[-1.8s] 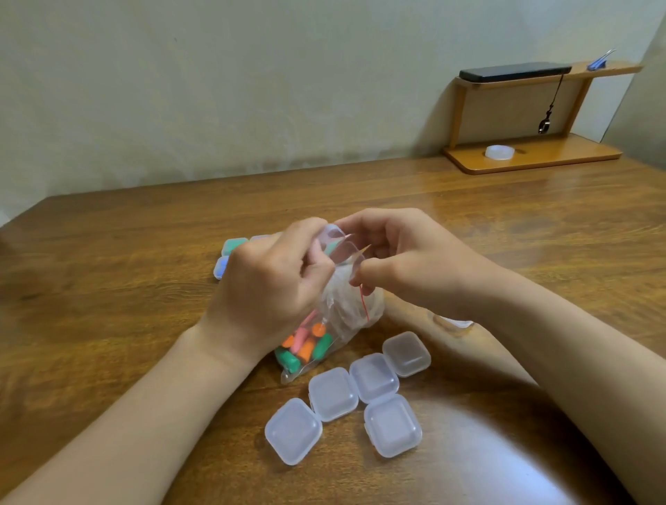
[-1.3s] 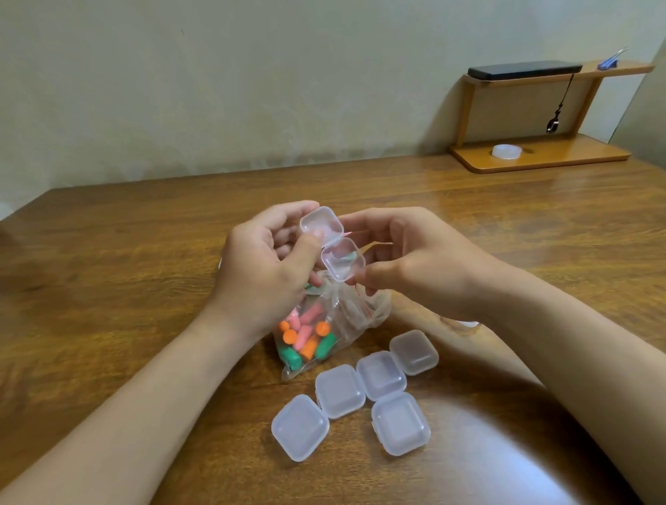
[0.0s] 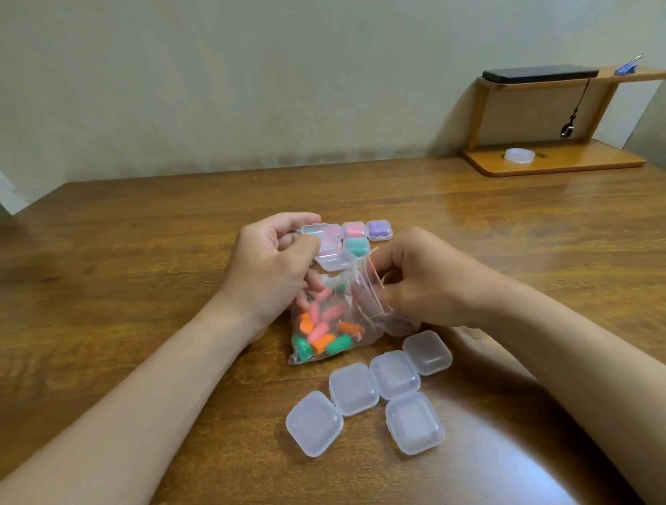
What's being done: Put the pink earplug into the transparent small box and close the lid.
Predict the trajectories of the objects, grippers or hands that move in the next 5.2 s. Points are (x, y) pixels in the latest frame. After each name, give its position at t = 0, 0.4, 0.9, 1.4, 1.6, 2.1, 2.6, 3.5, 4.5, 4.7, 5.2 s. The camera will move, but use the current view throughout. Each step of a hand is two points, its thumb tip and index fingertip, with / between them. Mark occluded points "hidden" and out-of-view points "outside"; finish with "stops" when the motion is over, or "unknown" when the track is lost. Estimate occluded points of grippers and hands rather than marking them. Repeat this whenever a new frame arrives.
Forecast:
small transparent hinged box: (328, 248) (332, 252) (332, 252) (327, 252) (328, 254) (330, 254) (338, 250) (324, 244) (318, 248) (314, 246) (310, 246)
clear zip bag of colored earplugs: (337, 314) (336, 317) (334, 318) (339, 312) (341, 311) (346, 309) (342, 315) (341, 310) (332, 309) (332, 309) (324, 311)
pink foam earplug: hidden hidden hidden (352, 292) (369, 271) (376, 231) (351, 257) (332, 248) (325, 253) stops
left hand: (310, 242)/(321, 218) (316, 245)/(327, 218) (315, 247)/(328, 217) (308, 248)/(321, 220) (310, 250)/(323, 222) (314, 249)/(327, 216) (329, 243)/(336, 212) (328, 245)/(319, 200) (318, 248)/(314, 211) (313, 246)/(309, 209) (307, 248)/(304, 213)
right hand: (368, 294)/(366, 310) (354, 300)/(362, 313) (345, 303)/(352, 312) (372, 275)/(371, 287) (385, 262)/(382, 273) (390, 228)/(387, 227) (358, 258)/(351, 254) (398, 255)/(389, 244) (370, 281)/(393, 303) (357, 280)/(379, 298) (346, 282)/(348, 302)

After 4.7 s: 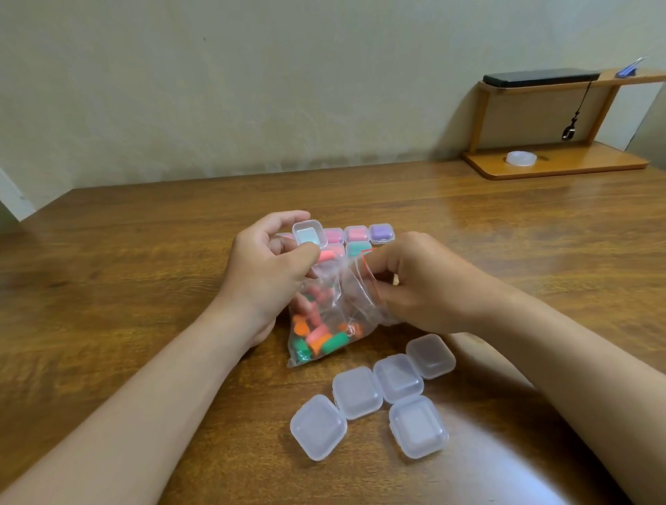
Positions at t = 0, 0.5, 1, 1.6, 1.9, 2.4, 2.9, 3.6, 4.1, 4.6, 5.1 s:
small transparent hinged box: (317, 250) (313, 250) (311, 247) (298, 249) (300, 250) (302, 251) (302, 249) (300, 252) (309, 234) (322, 240) (326, 237)
clear zip bag of colored earplugs: (335, 312) (327, 314) (325, 313) (321, 317) (320, 319) (319, 322) (318, 320) (329, 311) (327, 309) (343, 319) (341, 315)
pink foam earplug: (326, 255) (323, 256) (322, 253) (310, 252) (313, 254) (316, 254) (316, 253) (314, 257) (319, 235) (331, 243) (337, 240)
pink foam earplug: hidden hidden hidden hidden hidden hidden hidden hidden hidden (367, 265) (350, 256)
left hand: (316, 249)/(312, 213) (310, 252)/(307, 217) (307, 249)/(303, 219) (294, 244)/(287, 215) (299, 244)/(290, 217) (300, 245)/(291, 218) (300, 246)/(292, 215) (306, 244)/(298, 219) (301, 233)/(293, 198) (323, 238)/(312, 201) (335, 240)/(310, 201)
right hand: (360, 283)/(382, 302) (349, 286)/(351, 305) (330, 283)/(332, 297) (335, 300)/(339, 314) (331, 308)/(339, 318) (330, 307)/(330, 318) (333, 303)/(345, 314) (363, 300)/(365, 303) (355, 303)/(353, 299) (368, 266)/(357, 261) (351, 245)/(363, 251)

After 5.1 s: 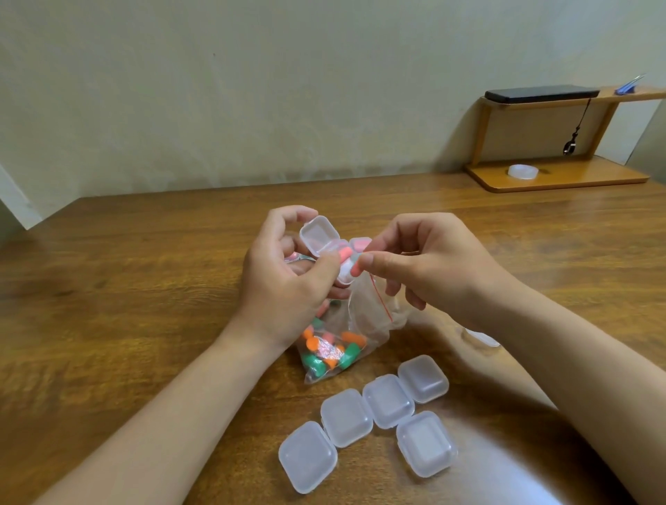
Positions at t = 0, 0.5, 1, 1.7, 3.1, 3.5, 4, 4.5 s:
small transparent hinged box: (333, 250) (335, 248) (344, 245) (348, 243) (356, 253) (355, 253) (355, 254) (365, 250)
clear zip bag of colored earplugs: (348, 328) (350, 329) (350, 337) (353, 338) stops
pink foam earplug: (344, 253) (348, 252) (351, 255) (351, 251) (356, 251) (355, 251) (355, 253) (363, 250)
pink foam earplug: (357, 269) (350, 265) (355, 263) (355, 257) (358, 258) (357, 258) (357, 258) (364, 255)
left hand: (343, 253)/(319, 214) (350, 253)/(323, 211) (357, 260)/(336, 201) (360, 276)/(345, 201) (351, 262)/(354, 241) (351, 262)/(354, 241) (351, 260)/(358, 243) (360, 275)/(352, 230)
right hand: (359, 259)/(370, 264) (352, 262)/(368, 258) (355, 260)/(353, 264) (362, 242)/(358, 258) (361, 260)/(356, 246) (361, 260)/(355, 247) (362, 259)/(356, 247) (364, 251)/(368, 242)

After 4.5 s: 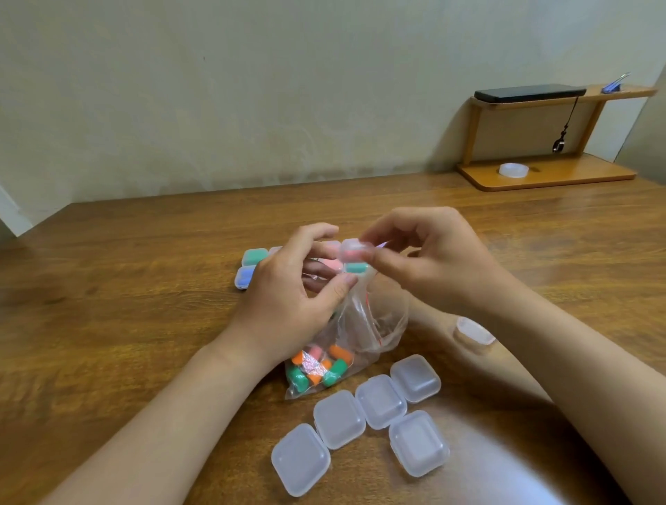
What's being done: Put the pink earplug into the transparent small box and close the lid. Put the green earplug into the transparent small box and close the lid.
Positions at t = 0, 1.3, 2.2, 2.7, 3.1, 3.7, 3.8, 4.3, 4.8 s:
small transparent hinged box: (355, 251) (384, 262) stops
small transparent hinged box: (475, 331) (475, 331) (475, 331) (472, 321) (457, 278) (379, 253) (374, 255) (360, 262) (324, 261)
clear zip bag of colored earplugs: (346, 339) (357, 341) (372, 339) stops
pink foam earplug: (354, 251) (384, 260) hidden hidden hidden hidden hidden hidden hidden
pink foam earplug: (355, 256) (385, 266) hidden hidden hidden hidden hidden hidden hidden
left hand: (351, 276)/(342, 231) (354, 286)/(361, 285) (464, 317)/(448, 306) (494, 331)/(480, 307) (470, 295)/(482, 244) (376, 261)/(380, 236) (371, 265)/(371, 240) (348, 265)/(353, 241) (312, 247)/(304, 225)
right hand: (355, 252)/(358, 243) (406, 261)/(388, 251) (454, 264)/(446, 265) (502, 305)/(495, 308) (475, 271)/(470, 259) (390, 266)/(388, 236) (381, 273)/(381, 238) (372, 279)/(357, 238) (348, 291)/(346, 232)

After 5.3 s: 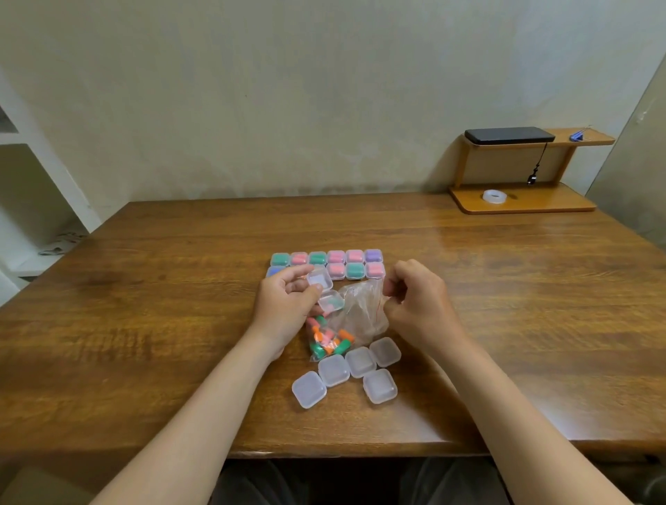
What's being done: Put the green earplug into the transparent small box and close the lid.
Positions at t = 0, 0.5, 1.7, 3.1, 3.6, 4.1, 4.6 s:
clear zip bag of colored earplugs: (344, 321) (332, 325) (327, 327) (334, 323) (327, 331) stops
green foam earplug: hidden hidden hidden (355, 282) (340, 279) (326, 293) (326, 296)
right hand: (393, 302)/(388, 296) (360, 306)/(358, 319) (350, 296)/(350, 302) (363, 283)/(356, 275) (351, 277)/(342, 272) (334, 296)/(324, 280) (335, 292)/(330, 275)

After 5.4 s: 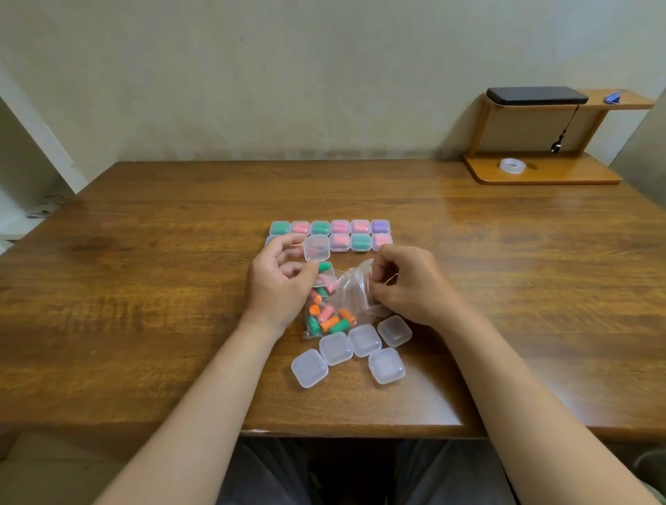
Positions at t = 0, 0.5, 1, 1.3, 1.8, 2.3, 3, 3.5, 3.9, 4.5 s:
left hand: (313, 262)/(303, 237) (314, 261)/(304, 236) (314, 261)/(304, 235) (312, 259)/(301, 235) (319, 270)/(312, 244) (320, 268)/(314, 244) (322, 268)/(315, 246) (321, 265)/(316, 248) stops
right hand: (377, 284)/(377, 281) (359, 291)/(367, 309) (362, 313)/(359, 321) (361, 309)/(362, 320) (351, 313)/(356, 319) (357, 316)/(362, 322) (349, 307)/(347, 305) (356, 299)/(354, 297) (354, 302)/(348, 295) (348, 316)/(350, 314)

